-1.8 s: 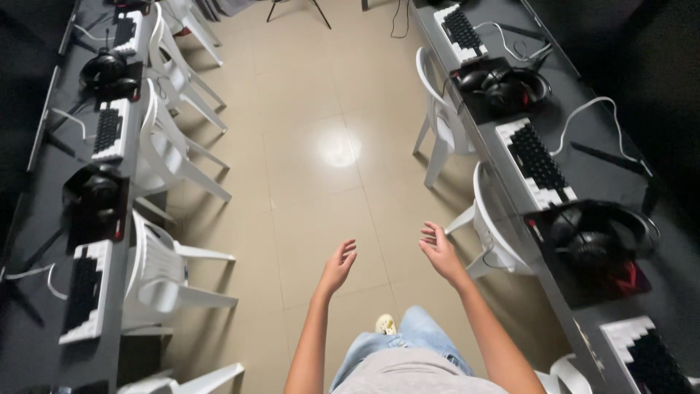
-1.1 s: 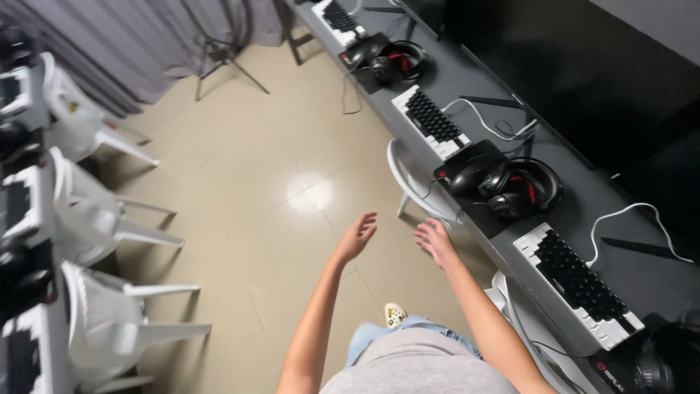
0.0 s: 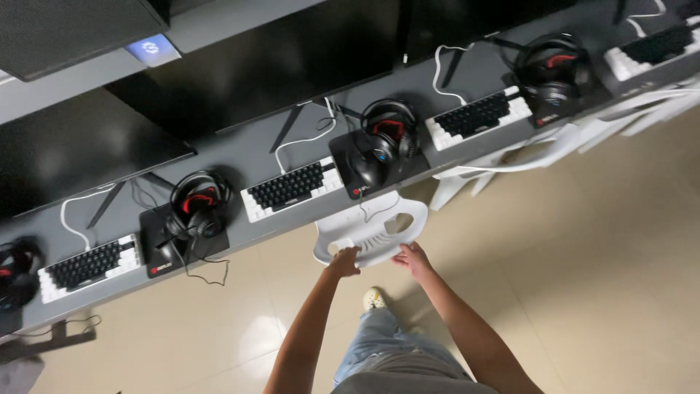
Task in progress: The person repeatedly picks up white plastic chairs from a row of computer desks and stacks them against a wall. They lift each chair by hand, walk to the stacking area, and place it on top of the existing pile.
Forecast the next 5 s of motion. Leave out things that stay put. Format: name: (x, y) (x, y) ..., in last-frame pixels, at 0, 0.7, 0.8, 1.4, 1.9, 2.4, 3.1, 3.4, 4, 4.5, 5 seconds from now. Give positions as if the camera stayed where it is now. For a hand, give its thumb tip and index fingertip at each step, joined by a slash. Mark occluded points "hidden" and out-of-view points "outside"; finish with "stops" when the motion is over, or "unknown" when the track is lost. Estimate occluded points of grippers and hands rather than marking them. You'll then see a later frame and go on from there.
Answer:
white plastic chair: (370, 230) (401, 259) (405, 263) (429, 277) (451, 297) (519, 306) (697, 289) outside outside outside outside
left hand: (361, 273)/(361, 246) (412, 326)/(416, 312) (424, 328)/(426, 315) (460, 331)/(456, 319) (488, 302)/(482, 300) (602, 274)/(599, 280) outside outside outside outside outside
right hand: (400, 244)/(398, 243) (475, 317)/(465, 309) (472, 335)/(465, 324) (412, 347)/(441, 332) (464, 329)/(477, 326) (619, 382)/(623, 378) outside outside outside outside outside

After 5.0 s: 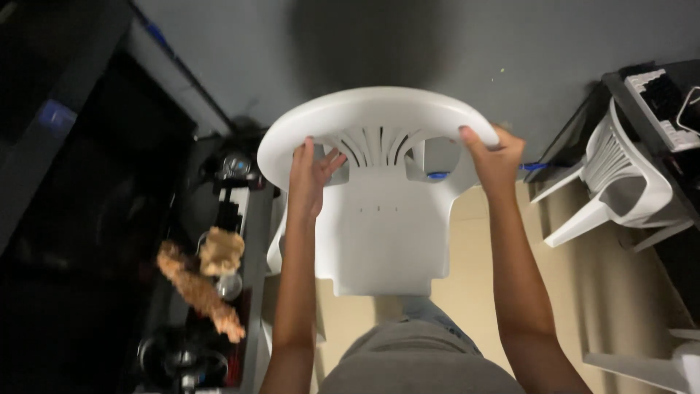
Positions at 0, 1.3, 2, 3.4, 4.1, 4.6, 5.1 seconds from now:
white plastic chair: (378, 197) (383, 200) (365, 206) stops
left hand: (306, 140)/(317, 135) (342, 118)/(349, 125) (341, 134)/(341, 136) outside outside outside outside
right hand: (462, 130)/(467, 128) (412, 96)/(420, 103) (371, 122)/(368, 113) outside outside outside outside

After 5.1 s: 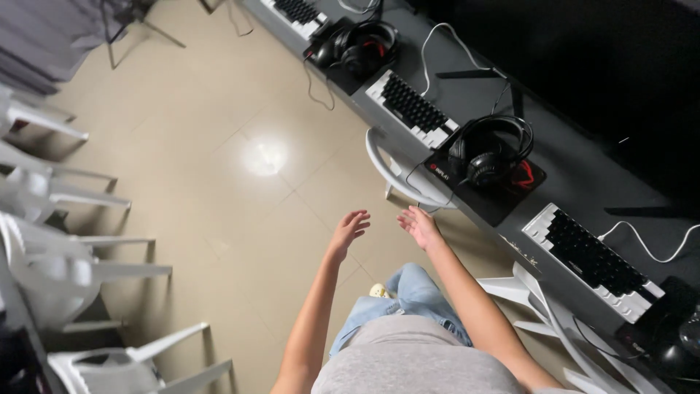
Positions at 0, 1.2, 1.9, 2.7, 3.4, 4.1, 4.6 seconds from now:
white plastic chair: (402, 175) (422, 198) (429, 214) (412, 356) outside outside outside
left hand: (360, 214)/(366, 211) (396, 189)/(404, 184) (390, 243)/(405, 238) (463, 375)/(460, 378) outside outside unknown
right hand: (411, 207)/(409, 208) (413, 202)/(412, 206) (409, 251)/(413, 252) (410, 393)/outside outside outside unknown

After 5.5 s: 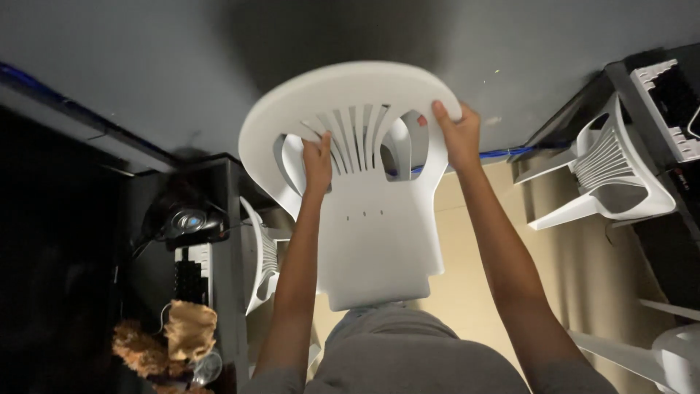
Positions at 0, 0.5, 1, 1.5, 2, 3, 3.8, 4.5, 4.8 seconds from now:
left hand: (328, 134)/(313, 129) (328, 149)/(324, 161) (326, 163)/(331, 162) (388, 201)/(392, 197) (523, 285)/(531, 282) outside outside outside outside
right hand: (435, 103)/(430, 105) (401, 118)/(402, 118) (400, 145)/(411, 128) (418, 206)/(427, 191) (548, 313)/(569, 303) outside outside outside outside

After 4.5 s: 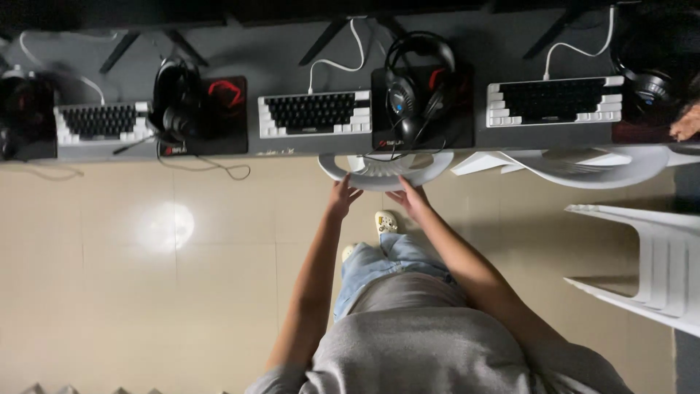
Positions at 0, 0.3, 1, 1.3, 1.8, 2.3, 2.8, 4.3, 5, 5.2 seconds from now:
white plastic chair: (385, 171) (384, 169) (384, 189) (395, 195) (413, 224) (433, 224) (462, 282) outside outside outside
left hand: (349, 173)/(349, 172) (353, 174)/(352, 167) (358, 227)/(367, 219) (357, 244)/(360, 251) (420, 300)/(437, 275) (459, 278)/(467, 264) (503, 300)/(506, 297) outside outside outside
right hand: (400, 177)/(399, 174) (401, 177)/(399, 175) (390, 226)/(392, 219) (407, 241)/(409, 236) (443, 283)/(440, 278) (430, 325)/(458, 306) (482, 354)/(504, 351) outside outside outside

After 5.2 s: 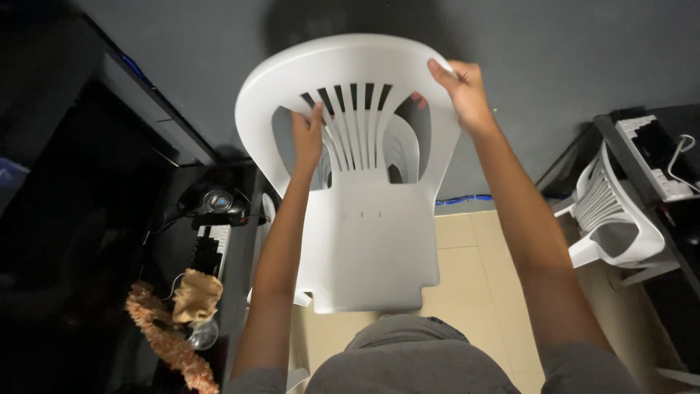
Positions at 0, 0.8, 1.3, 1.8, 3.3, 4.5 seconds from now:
white plastic chair: (361, 186) (370, 201) (377, 209) stops
left hand: (320, 105)/(314, 104) (336, 125)/(336, 132) (333, 178)/(337, 180) (268, 321)/(277, 316) outside outside
right hand: (430, 62)/(419, 79) (415, 98)/(412, 108) (412, 152)/(418, 135) (308, 300)/(303, 299) outside outside

